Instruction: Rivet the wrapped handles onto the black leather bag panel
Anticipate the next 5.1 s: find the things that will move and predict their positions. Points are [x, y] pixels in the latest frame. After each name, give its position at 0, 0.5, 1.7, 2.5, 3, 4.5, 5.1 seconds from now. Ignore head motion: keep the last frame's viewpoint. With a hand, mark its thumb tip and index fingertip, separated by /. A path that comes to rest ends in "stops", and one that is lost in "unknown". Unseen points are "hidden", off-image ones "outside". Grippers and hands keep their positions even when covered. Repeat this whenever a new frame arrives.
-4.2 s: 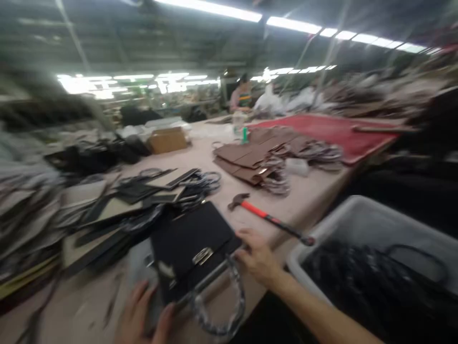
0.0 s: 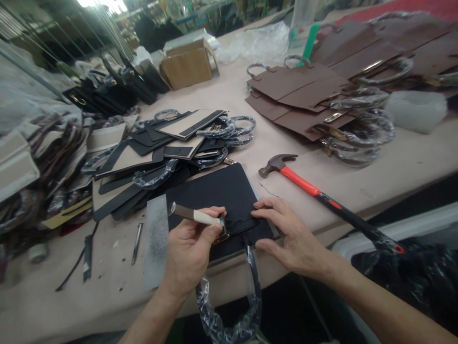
two-pronged metal punch with white tape: [199, 217] [212, 212] [213, 210] [212, 211] [219, 207] [224, 214] [231, 225]
left hand: [220, 221]/[218, 216] [233, 217]/[234, 212] [235, 217]/[234, 211] [233, 216]/[233, 211] [238, 216]/[239, 211] [240, 219]/[242, 214] [252, 225]/[254, 217]
right hand: [255, 238]/[251, 217] [256, 237]/[255, 217] [270, 232]/[264, 232] [264, 225]/[246, 220] [267, 226]/[260, 211] [271, 236]/[254, 235] [281, 241]/[261, 236]

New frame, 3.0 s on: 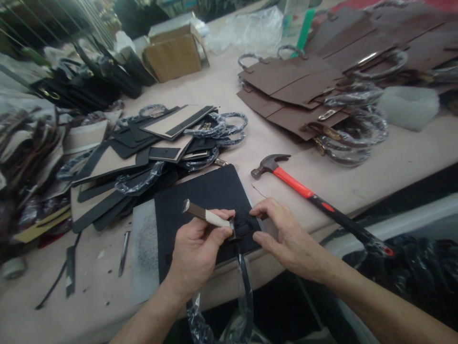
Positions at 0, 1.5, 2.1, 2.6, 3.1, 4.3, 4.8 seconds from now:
black leather bag panel with wrapped handle: [205, 210] [205, 214] [209, 211] [203, 216] [196, 221] [207, 220] [207, 220]
two-pronged metal punch with white tape: [208, 216] [213, 223] [221, 235] [221, 234] [221, 233] [218, 259] [218, 255]
left hand: [228, 225]/[229, 219] [231, 227]/[232, 223] [243, 233]/[245, 226] unknown
right hand: [259, 233]/[252, 217] [263, 243]/[246, 243] [273, 247]/[253, 243] unknown

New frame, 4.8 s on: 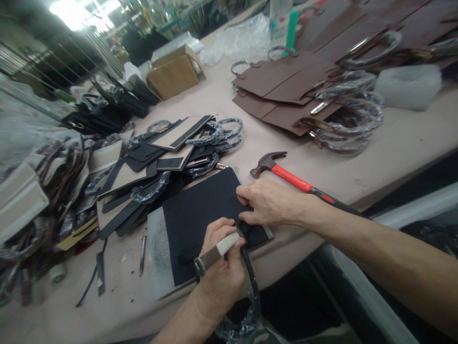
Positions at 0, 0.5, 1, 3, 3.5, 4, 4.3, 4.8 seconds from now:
black leather bag panel with wrapped handle: [210, 220] [211, 219] [211, 222] [207, 229] [201, 227] [196, 225] [215, 219] [202, 227]
claw hammer with red and black handle: [313, 191] [313, 191] [315, 192] hidden hidden [310, 178] stops
two-pronged metal punch with white tape: [220, 249] [224, 236] [229, 229] hidden hidden [242, 221] [160, 222] [142, 239]
left hand: [235, 235]/[239, 233] [238, 229]/[243, 228] [241, 229]/[246, 227] [248, 232]/[246, 242] unknown
right hand: [244, 214]/[245, 205] [246, 208]/[247, 203] [297, 193]/[305, 186] unknown

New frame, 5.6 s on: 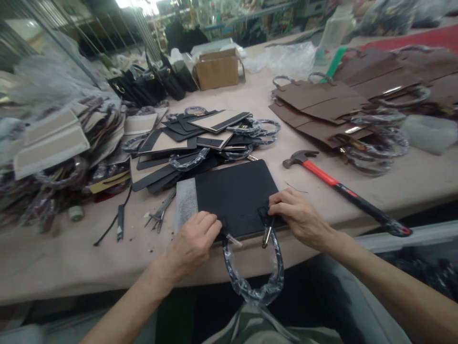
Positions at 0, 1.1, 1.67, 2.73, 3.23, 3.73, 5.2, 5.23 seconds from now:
two-pronged metal punch with white tape: [162, 210] [162, 210] [165, 203] [144, 214] stops
dark flat metal punch: [120, 223] [120, 223] [120, 223] [118, 222] [117, 223] [125, 223] [214, 204] [214, 204]
left hand: [207, 228]/[220, 229] [213, 226]/[221, 223] [165, 210]/[161, 210] [122, 208]/[120, 210] [126, 221]/[117, 226] [130, 216]/[124, 216] [224, 210]/[222, 202] [225, 209]/[222, 203]
right hand: [281, 209]/[270, 216] [259, 216]/[257, 220] [265, 208]/[258, 204] stops

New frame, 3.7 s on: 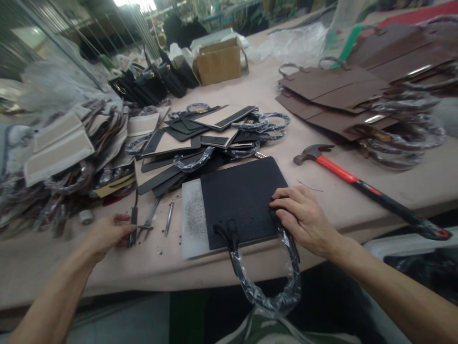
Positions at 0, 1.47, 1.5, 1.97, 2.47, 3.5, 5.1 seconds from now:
claw hammer with red and black handle: [356, 182] [356, 182] [356, 182] [356, 182] [356, 182] [372, 206] [354, 195]
dark flat metal punch: [133, 226] [223, 208] [223, 208] [230, 212] [234, 214] [240, 210] [242, 216]
left hand: [137, 220]/[132, 220] [233, 213]/[230, 205] [234, 213]/[231, 206] [239, 217]/[239, 212] [242, 218]/[244, 214] [246, 219]/[251, 215] [249, 220]/[252, 217]
right hand: [279, 209]/[271, 207] [280, 209]/[272, 208] [280, 209]/[272, 208] [280, 209]/[272, 208] [280, 210]/[273, 209] [346, 187]/[356, 199] [327, 183]/[324, 182]

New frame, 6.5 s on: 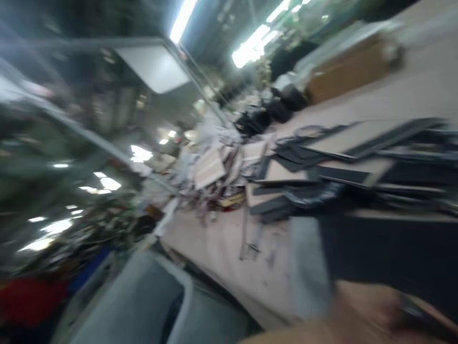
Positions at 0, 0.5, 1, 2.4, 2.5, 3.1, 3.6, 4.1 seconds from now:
black leather bag panel with wrapped handle: [397, 268] [391, 264] [386, 260] [399, 273] [401, 278] stops
dark flat metal punch: hidden hidden [377, 295] [414, 314] [416, 314] [448, 321] [449, 326] [442, 319]

